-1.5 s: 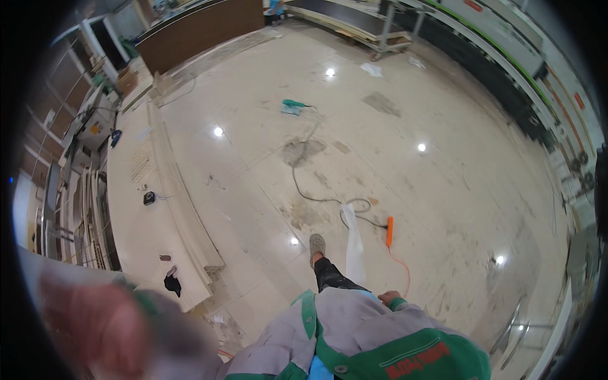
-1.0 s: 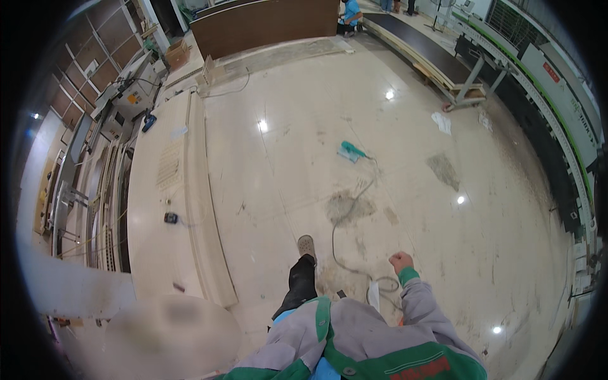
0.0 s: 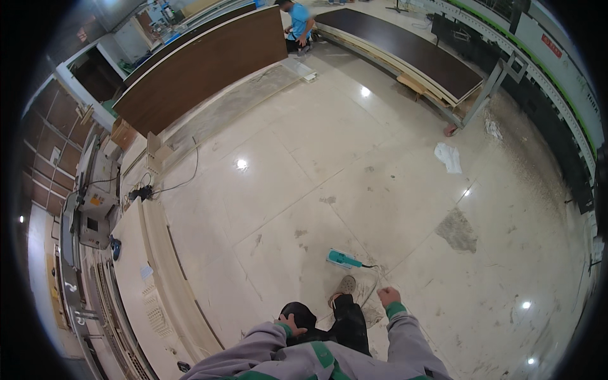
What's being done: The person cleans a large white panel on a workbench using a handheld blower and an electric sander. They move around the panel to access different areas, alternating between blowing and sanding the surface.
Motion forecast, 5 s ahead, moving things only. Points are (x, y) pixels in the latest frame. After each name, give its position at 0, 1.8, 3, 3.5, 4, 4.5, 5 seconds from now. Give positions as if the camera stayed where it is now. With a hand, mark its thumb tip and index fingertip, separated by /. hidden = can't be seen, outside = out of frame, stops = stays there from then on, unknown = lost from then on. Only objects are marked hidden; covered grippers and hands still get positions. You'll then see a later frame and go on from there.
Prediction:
teal electric sander: (343, 259) (360, 285) outside outside outside outside outside
left hand: (307, 331)/(290, 313) (291, 276)/(295, 254) (408, 301)/(406, 290) (489, 377)/(491, 369) outside/(492, 373) (489, 366)/(488, 358) unknown
right hand: (377, 292)/(381, 293) (341, 295)/(340, 297) outside outside outside outside outside

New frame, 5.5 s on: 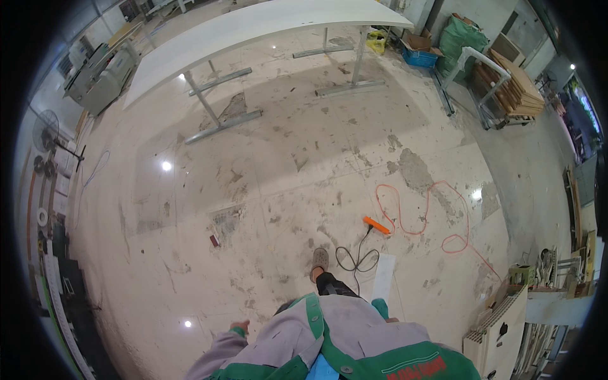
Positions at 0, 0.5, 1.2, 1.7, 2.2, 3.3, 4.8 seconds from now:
teal electric sander: (380, 308) (381, 192) (388, 151) (395, 70) (403, 32) hidden hidden
left hand: (252, 319)/(248, 326) (269, 220)/(265, 226) (282, 102)/(278, 109) (318, 48)/(314, 50) (349, 26)/(340, 19) (345, 33)/(337, 25) (285, 93)/(274, 108)
right hand: (380, 321)/(386, 322) (385, 206)/(390, 210) (386, 158)/(391, 164) (397, 74)/(399, 78) (404, 36)/(405, 38) (400, 86)/(402, 88) (334, 65)/(335, 67)

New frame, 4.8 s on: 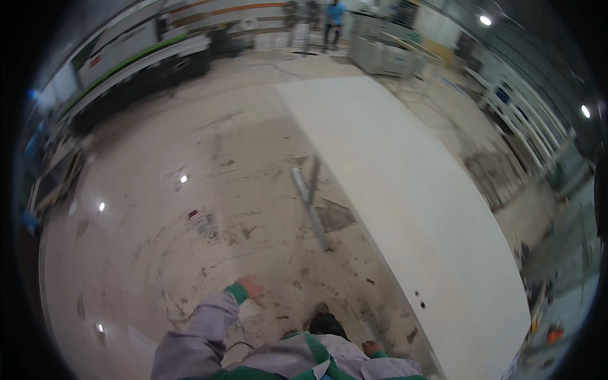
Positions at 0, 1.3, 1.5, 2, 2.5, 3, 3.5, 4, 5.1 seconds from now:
left hand: (266, 289)/(255, 276) (208, 125)/(204, 129) (219, 109)/(215, 111) (225, 111)/(222, 116) (245, 82)/(242, 85) (271, 70)/(268, 73) (293, 65)/(289, 68) (311, 64)/(307, 66) (380, 75)/(377, 77)
right hand: (363, 343)/(366, 343) (302, 100)/(314, 101) (300, 103)/(314, 103) (297, 76)/(305, 74) (290, 90)/(293, 96) (308, 84)/(311, 90) (322, 83)/(322, 88) (339, 74)/(339, 78) (420, 79)/(422, 83)

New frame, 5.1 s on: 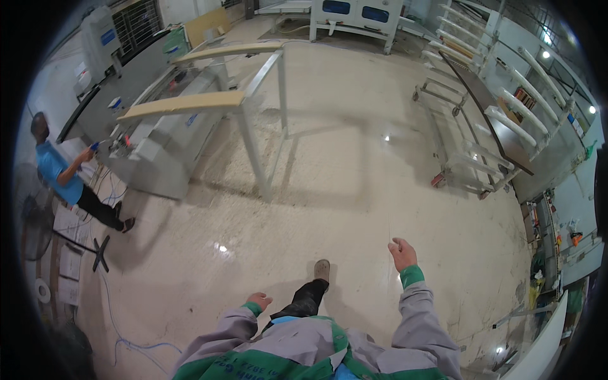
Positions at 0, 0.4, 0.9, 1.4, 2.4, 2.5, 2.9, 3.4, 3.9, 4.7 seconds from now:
left hand: (272, 299)/(264, 297) (323, 222)/(313, 223) (362, 169)/(352, 177) (383, 116)/(384, 129) (377, 86)/(374, 92) (365, 71)/(361, 76) (340, 44)/(337, 47) (329, 51)/(329, 55) (293, 29)/(290, 33) (276, 28)/(274, 33)
right hand: (390, 250)/(395, 245) (408, 296)/(408, 300) (437, 166)/(439, 171) (435, 141)/(435, 144) (402, 61)/(402, 63) (401, 67)/(401, 69) (383, 59)/(384, 62) (336, 32)/(335, 33) (318, 32)/(320, 33) (280, 27)/(279, 28)

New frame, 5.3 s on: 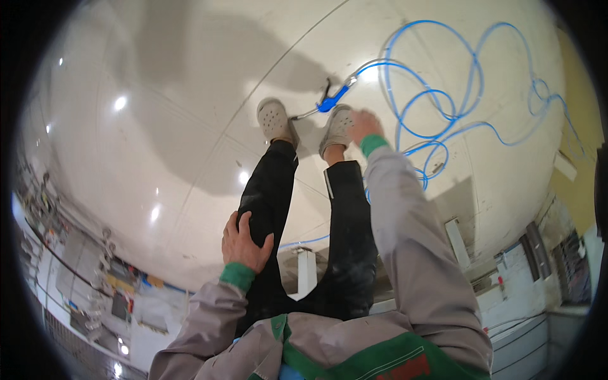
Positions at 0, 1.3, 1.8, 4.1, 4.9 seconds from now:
blue air blow gun with hose: (330, 101) (313, 279) (114, 310) hidden hidden
left hand: (268, 238)/(247, 214) (284, 258)/(279, 250) (130, 324)/(132, 303) unknown
right hand: (351, 128)/(354, 113) (320, 300)/(358, 273) (106, 332)/(129, 337) unknown

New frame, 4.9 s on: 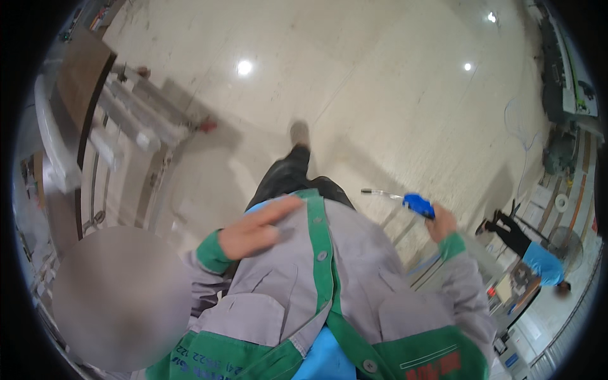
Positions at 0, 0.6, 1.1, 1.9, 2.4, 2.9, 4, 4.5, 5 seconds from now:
blue air blow gun with hose: (418, 205) (455, 12) outside outside outside hidden outside outside hidden
left hand: (278, 237)/(296, 209) outside unknown
right hand: (426, 222)/(428, 214) (454, 27)/(457, 32) outside outside outside unknown

